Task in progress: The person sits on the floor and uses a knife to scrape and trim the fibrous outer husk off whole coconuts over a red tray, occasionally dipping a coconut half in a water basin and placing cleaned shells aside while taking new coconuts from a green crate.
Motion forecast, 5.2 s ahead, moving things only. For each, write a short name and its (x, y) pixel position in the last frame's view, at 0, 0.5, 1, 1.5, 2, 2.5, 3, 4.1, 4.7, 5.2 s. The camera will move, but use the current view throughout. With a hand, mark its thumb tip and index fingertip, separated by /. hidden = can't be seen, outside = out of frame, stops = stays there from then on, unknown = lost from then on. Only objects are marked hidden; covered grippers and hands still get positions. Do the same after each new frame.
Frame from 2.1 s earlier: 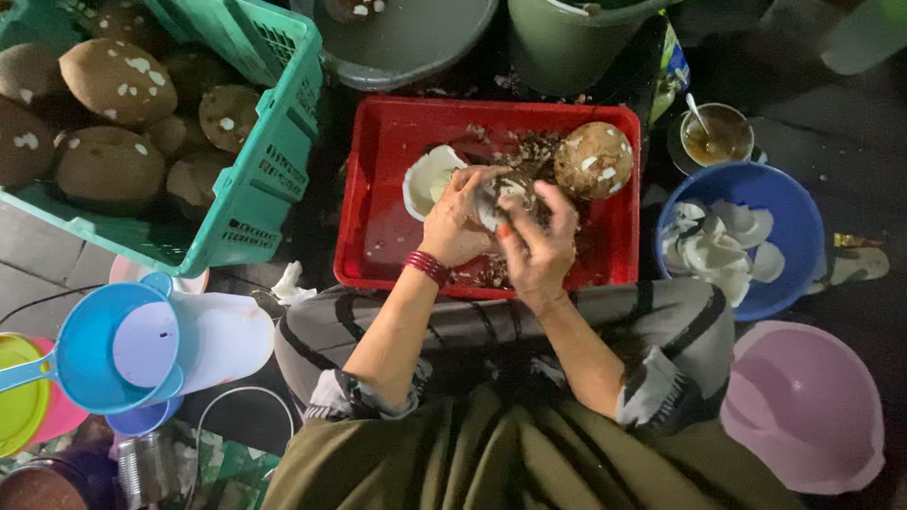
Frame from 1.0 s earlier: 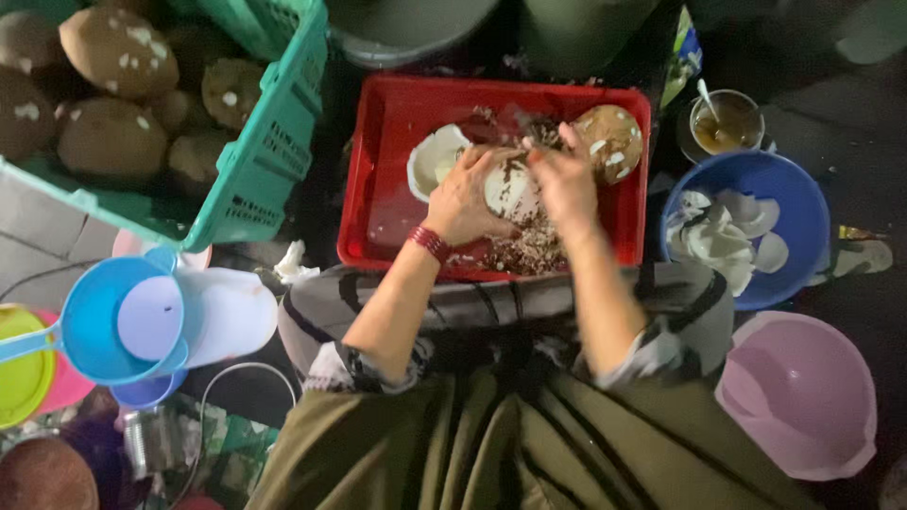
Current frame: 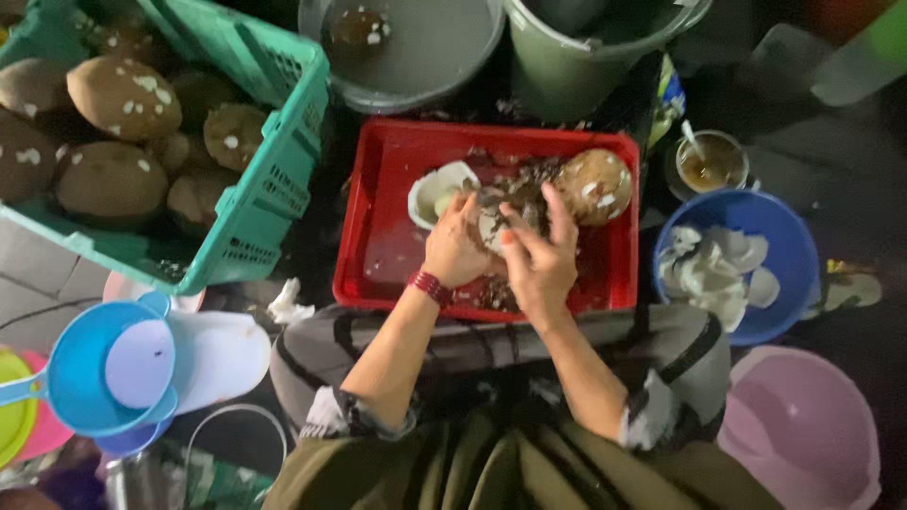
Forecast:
curved white coconut flesh piece: (493, 227) (500, 249) (523, 191) (521, 195) (509, 183) (525, 160) (526, 177) (510, 184) (508, 221) outside
metal peeler: (496, 205) (533, 202) (549, 153) (533, 163) (548, 153) (563, 141) (580, 128) (575, 138) (620, 120) (577, 186)
left hand: (510, 265)/(482, 185) (485, 284)/(495, 216) (521, 225)/(517, 159) (518, 225)/(506, 162) (529, 204)/(499, 149) (540, 203)/(524, 123) (518, 223)/(520, 134) (526, 224)/(510, 142) (525, 186)/(519, 170) (442, 2)/outside
right hand: (522, 214)/(524, 198) (531, 221)/(522, 221) (546, 183)/(541, 174) (546, 180)/(545, 169) (527, 184)/(523, 163) (564, 139)/(572, 122) (569, 170)/(558, 162) (579, 158)/(568, 151) (636, 149)/(615, 139) (591, 193)/(584, 185)

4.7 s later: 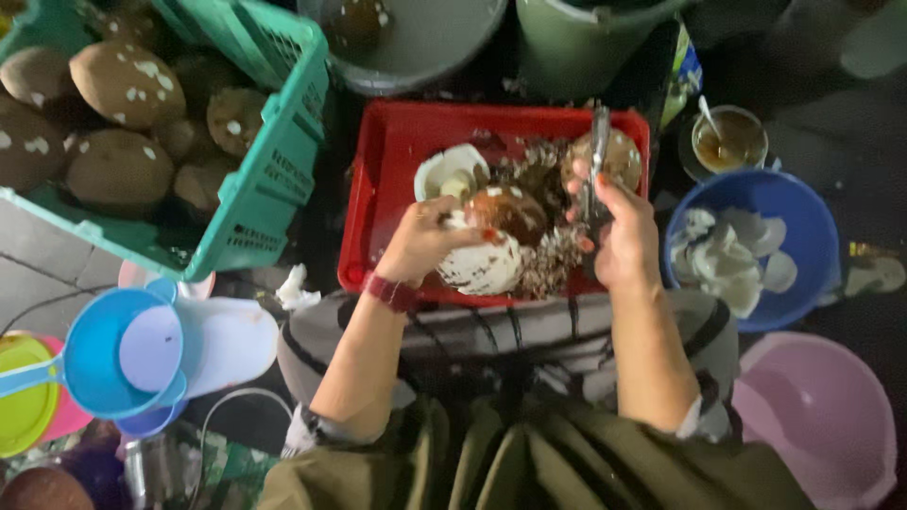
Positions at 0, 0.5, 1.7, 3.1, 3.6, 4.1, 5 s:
curved white coconut flesh piece: (479, 261) (417, 15) (298, 63) (314, 59) outside (393, 11) (403, 43)
metal peeler: (597, 153) (563, 207) hidden hidden hidden hidden hidden
large knife with wooden handle: hidden hidden hidden hidden outside outside (453, 12)
left hand: (494, 227)/(491, 208) (415, 28)/(399, 15) (315, 112)/(311, 101) (332, 108)/(330, 93) (371, 6)/outside (401, 43)/(397, 47) (380, 78)/(347, 18)
right hand: (613, 184)/(592, 171) (576, 216)/(570, 206) (344, 94)/(345, 92) (382, 112)/(366, 107) outside (423, 13)/outside (438, 47)/(436, 7)

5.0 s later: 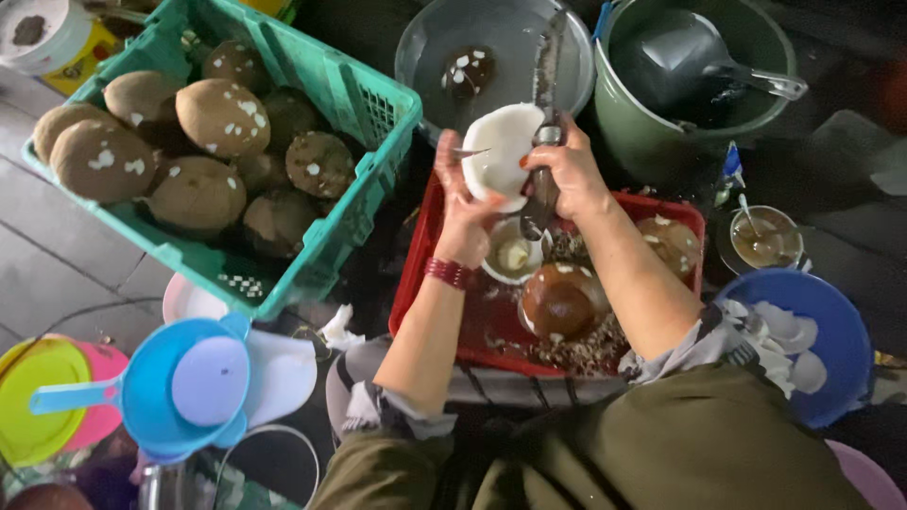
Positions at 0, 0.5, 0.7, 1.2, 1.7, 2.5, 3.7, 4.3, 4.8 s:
curved white coconut flesh piece: (502, 153) (556, 208) (583, 224) (591, 213) (583, 220) (571, 207) (575, 201) (589, 202) (579, 209)
large knife with wooden handle: (546, 127) (636, 210) (626, 218) (587, 234) (616, 256) (666, 293) (628, 240) (628, 219) (628, 201)
left hand: (489, 192)/(462, 130) (513, 196)/(536, 171) (558, 225)/(557, 188) (568, 224)/(569, 183) (548, 208)/(561, 178) (556, 192)/(566, 163) (532, 172)/(557, 183) (558, 191)/(565, 164) (546, 185)/(570, 165)
right hand: (527, 154)/(530, 120) (625, 238)/(614, 219) (627, 238)/(640, 233) (612, 252)/(612, 236) (613, 244)/(622, 247) (603, 251)/(620, 252) (592, 246)/(598, 244) (601, 232)/(605, 230) (612, 229)/(611, 230)

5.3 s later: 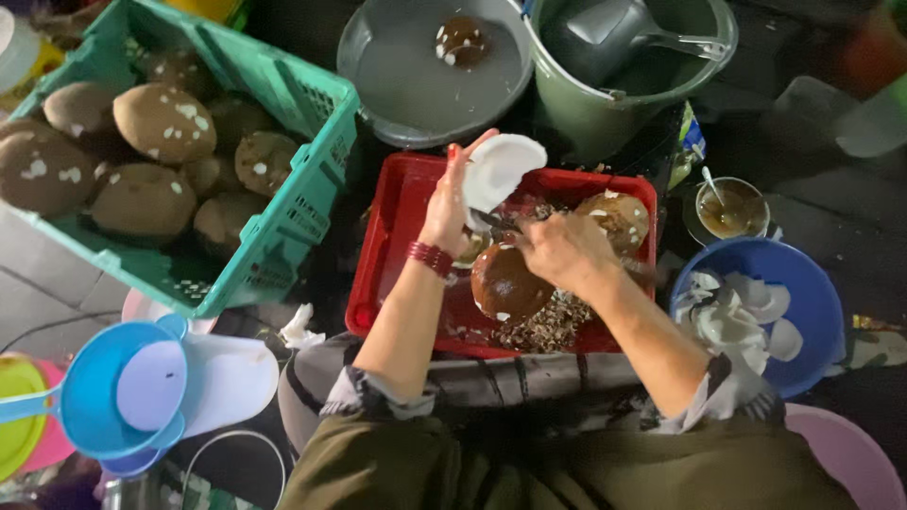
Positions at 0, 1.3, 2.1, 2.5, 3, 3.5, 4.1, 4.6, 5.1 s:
curved white coconut flesh piece: (499, 173) (426, 91) (599, 188) (663, 231) (752, 291) stops
metal peeler: hidden hidden hidden hidden hidden hidden hidden (565, 272) (526, 251)
large knife with wooden handle: (553, 241) (488, 96) hidden hidden hidden hidden (544, 208) stops
open coconut half with sprout ball inside: (466, 245) (466, 245) (466, 245) (468, 233) (444, 219) (469, 229) stops
left hand: (457, 144)/(500, 132) (394, 91)/(396, 68) (562, 185)/(551, 155) (460, 244)/(466, 221) (437, 247)/(441, 215) (516, 324)/(505, 246) (507, 321)/(463, 240) (514, 318)/(486, 242) (524, 310)/(492, 240)
right hand: (529, 225)/(535, 221) (458, 111)/(462, 113) (618, 174)/(609, 141) (674, 251)/(687, 214) (605, 264)/(596, 249) (568, 272)/(572, 250) (590, 221)/(626, 192) (571, 280)/(567, 262) (537, 263)/(543, 255)

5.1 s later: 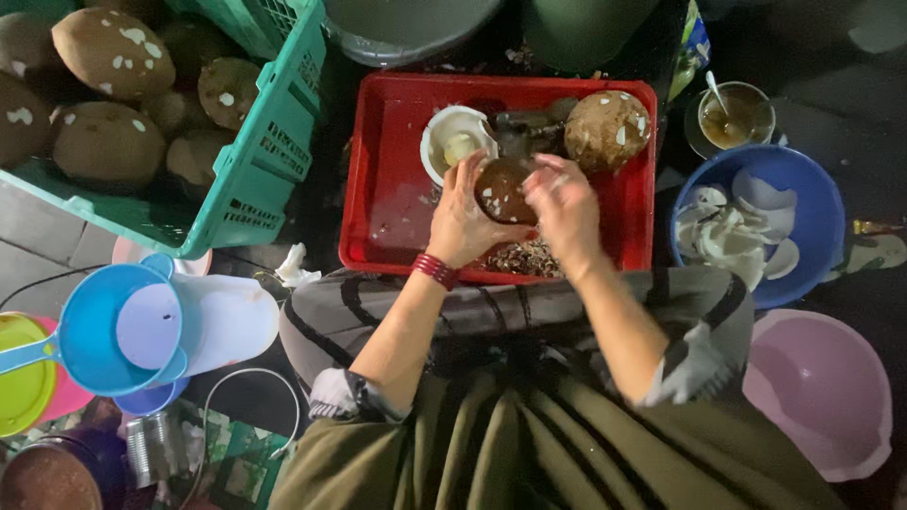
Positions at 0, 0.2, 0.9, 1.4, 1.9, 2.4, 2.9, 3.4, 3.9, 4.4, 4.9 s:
metal peeler: (522, 166) (507, 164) (516, 154) (492, 180) (520, 139) (537, 173) (494, 181) (516, 136) (493, 166) (514, 150) (533, 136)
left hand: (521, 230)/(484, 155) (526, 234)/(494, 156) (514, 236)/(491, 161) (513, 229)/(494, 154) (508, 234)/(493, 158) (515, 231)/(503, 148) (511, 217)/(493, 142) (508, 230)/(500, 151) (507, 213)/(494, 147) (502, 225)/(489, 154) (514, 227)/(512, 149)
right hand: (534, 178)/(540, 170) (524, 175)/(523, 164) (527, 178)/(522, 171) (512, 182)/(519, 162) (534, 174)/(523, 171) (537, 171)/(527, 172) (520, 171)/(524, 158) (528, 169)/(518, 176) (513, 174)/(510, 156) (530, 167)/(512, 176) (544, 151)/(528, 155)

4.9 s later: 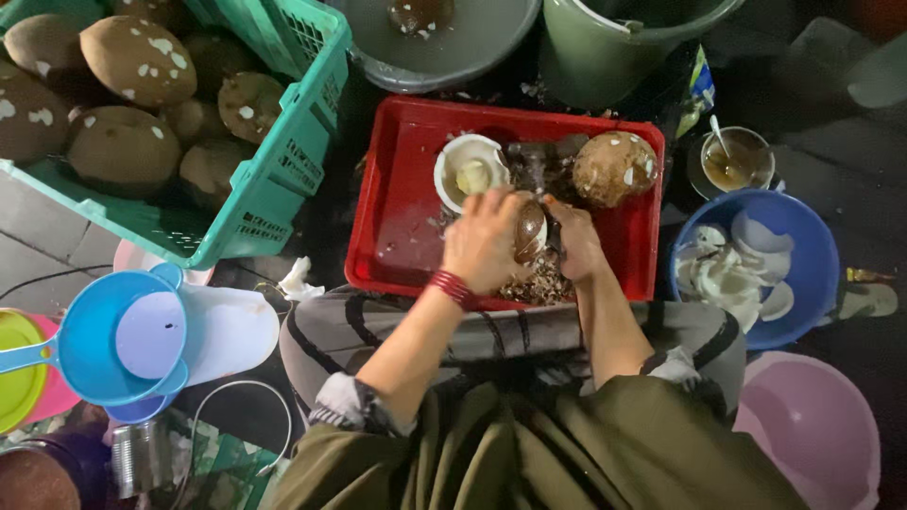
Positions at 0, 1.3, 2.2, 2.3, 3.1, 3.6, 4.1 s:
metal peeler: (540, 177) hidden (535, 168) (541, 172) (541, 172) (527, 194) (512, 207)
left hand: (516, 266)/(519, 190) (521, 251)/(512, 185) (517, 265)/(511, 193) (519, 262)/(511, 190) (523, 262)/(519, 187) (526, 251)/(524, 186) (527, 251)/(517, 179)
right hand: (549, 192)/(533, 194) (538, 217)/(536, 208) (537, 198)/(528, 206) (542, 196)/(533, 193) (549, 189)/(534, 188) (536, 208)/(532, 198) (531, 217)/(531, 211)

